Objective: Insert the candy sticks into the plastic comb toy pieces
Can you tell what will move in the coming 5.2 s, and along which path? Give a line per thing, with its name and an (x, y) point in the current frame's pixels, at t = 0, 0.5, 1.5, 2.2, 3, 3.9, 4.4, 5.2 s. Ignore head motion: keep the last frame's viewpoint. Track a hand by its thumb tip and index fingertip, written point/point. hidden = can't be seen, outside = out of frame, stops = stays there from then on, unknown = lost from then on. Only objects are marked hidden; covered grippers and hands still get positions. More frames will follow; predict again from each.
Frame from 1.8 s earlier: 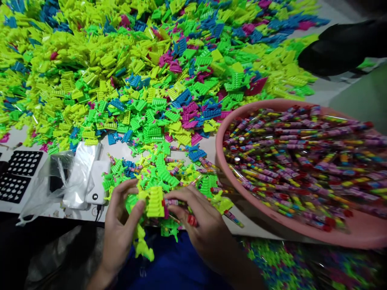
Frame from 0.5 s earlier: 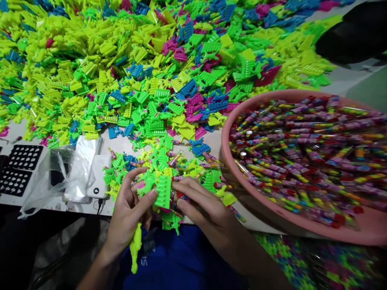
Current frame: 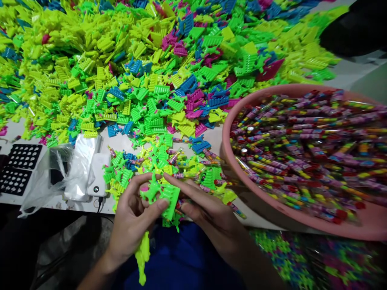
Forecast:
green plastic comb toy: (164, 197) (164, 199) (161, 200) (161, 202) (151, 204) hidden hidden hidden
yellow plastic comb toy: (143, 253) (142, 257) (148, 261) (149, 262) (144, 255) (138, 217) (150, 205) (169, 188)
red-capped candy stick: (181, 205) (182, 208) (179, 207) (181, 210) (172, 211) hidden hidden hidden
left hand: (172, 196)/(158, 179) (164, 199)/(155, 180) (167, 197)/(152, 181) (166, 204)/(152, 191) (165, 202)/(159, 199) (129, 171)/(130, 181) unknown
right hand: (175, 204)/(159, 177) (174, 206)/(160, 173) (175, 207)/(159, 174) (171, 210)/(155, 174) (167, 212)/(151, 176) (204, 181)/(185, 164) (268, 162)/(250, 156) (242, 161)/(213, 169)

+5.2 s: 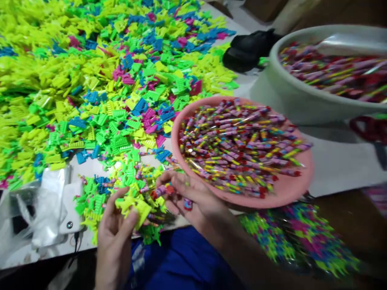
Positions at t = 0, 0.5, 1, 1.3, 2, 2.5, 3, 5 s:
yellow plastic comb toy: (135, 208) (125, 219) (128, 226) (123, 229) (113, 223) hidden hidden hidden
red-capped candy stick: (166, 190) (150, 205) (150, 213) (148, 217) (137, 219) (132, 208) (140, 222) hidden
red-capped candy stick: (187, 203) (161, 220) (159, 229) (156, 233) (146, 235) (144, 217) (173, 211) hidden
left hand: (133, 207)/(120, 187) (117, 213)/(109, 207) (124, 223)/(111, 201) (124, 225)/(115, 210) (113, 218)/(114, 207) (105, 214)/(107, 196) (130, 227)/(130, 218) (106, 212)/(101, 212)
right hand: (168, 176)/(160, 184) (147, 197)/(143, 202) (147, 205)/(144, 209) (147, 210)/(140, 215) (142, 214)/(128, 210) (137, 210)/(127, 202) (159, 191)/(164, 211) (194, 149)/(182, 144)

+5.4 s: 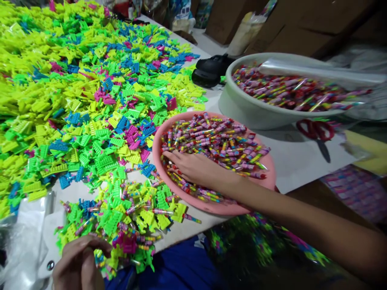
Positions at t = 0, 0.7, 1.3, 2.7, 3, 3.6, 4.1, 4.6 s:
bunch of candy sticks: hidden hidden hidden (151, 263) (103, 264) (102, 266) (111, 274) (111, 253)
left hand: (91, 247)/(84, 246) (100, 243)/(98, 242) (100, 250)/(97, 246) (167, 280)/(158, 238) (70, 274)/(76, 271) (77, 225)/(77, 238) (98, 237)/(112, 238) (87, 232)/(94, 198)
right hand: (179, 165)/(163, 155) (165, 162)/(160, 155) (162, 166)/(162, 157) (144, 213)/(132, 209) (113, 251)/(110, 238) (93, 286)/(90, 250) (87, 272)/(93, 238) outside/(93, 239)

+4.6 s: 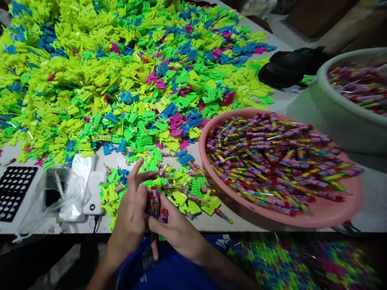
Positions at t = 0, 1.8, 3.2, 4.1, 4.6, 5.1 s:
bunch of candy sticks: (156, 206) (197, 214) (217, 164) (227, 155) (232, 154) (228, 183)
left hand: (141, 183)/(142, 161) (167, 215)/(206, 222) (156, 225)/(165, 213) (174, 229)/(190, 219) (225, 221)/(250, 212) (211, 196)/(223, 181)
right hand: (129, 219)/(135, 194) (192, 231)/(169, 204) (219, 173)/(205, 164) (212, 164)/(211, 149) (217, 161)/(215, 146) (218, 170)/(207, 171)

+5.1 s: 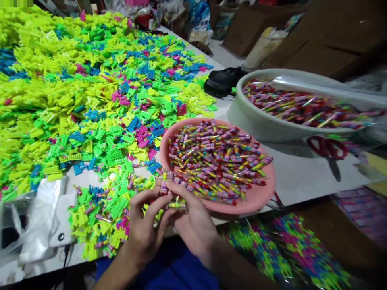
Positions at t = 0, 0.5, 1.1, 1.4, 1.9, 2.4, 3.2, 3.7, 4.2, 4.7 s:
bunch of candy sticks: (174, 192) (164, 209) (156, 212) (155, 213) (164, 214) (157, 230) (147, 243) (140, 237) (147, 235) (157, 223)
left hand: (165, 206)/(167, 191) (125, 206)/(134, 195) (137, 213)/(134, 197) (130, 208)/(132, 201) (133, 206)/(137, 199) (142, 240)/(147, 231) (124, 266)/(150, 237) outside/(147, 227) (146, 246)/(162, 230) (130, 212)/(131, 181)
right hand: (163, 182)/(161, 182) (144, 202)/(151, 195) (140, 206)/(142, 199) (138, 203)/(139, 200) (146, 211)/(151, 210) (145, 238)/(138, 233) (141, 245)/(139, 245) (128, 254)/(129, 239) (136, 247)/(137, 227) (141, 233)/(145, 227)

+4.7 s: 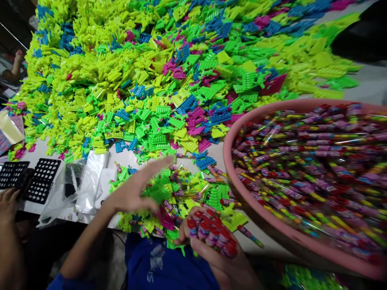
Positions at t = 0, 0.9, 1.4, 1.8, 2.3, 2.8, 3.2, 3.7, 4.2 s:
bunch of candy sticks: (210, 231) (209, 228) (218, 238) (207, 240) (200, 234) (198, 224) (210, 224) (209, 220) (212, 224)
blue plastic comb toy: hidden (129, 157) (160, 228) (154, 235) (158, 238) (157, 217) (129, 182) stops
red-capped candy stick: hidden (181, 223) (184, 233) (178, 248) (181, 255) (174, 230) hidden hidden hidden
green plastic comb toy: hidden hidden hidden hidden hidden hidden hidden (135, 150) (162, 207)
red-capped candy stick: hidden hidden hidden hidden hidden hidden (188, 225) (182, 220) (179, 222)
left hand: (172, 205)/(175, 169) (129, 154)/(129, 154) (164, 215)/(160, 202) (169, 229)/(170, 200) (181, 245)/(187, 210) (168, 214)/(171, 196) (132, 167)/(134, 161) (134, 157)/(136, 152) (166, 209)/(163, 201)
right hand: (189, 237)/(189, 227) (186, 229)/(181, 213) (185, 234)/(188, 230) (181, 247)/(181, 239) (180, 259)/(178, 242) (175, 226)/(180, 220) (187, 225)/(187, 213) (184, 218)/(183, 210) (177, 220)/(185, 208)

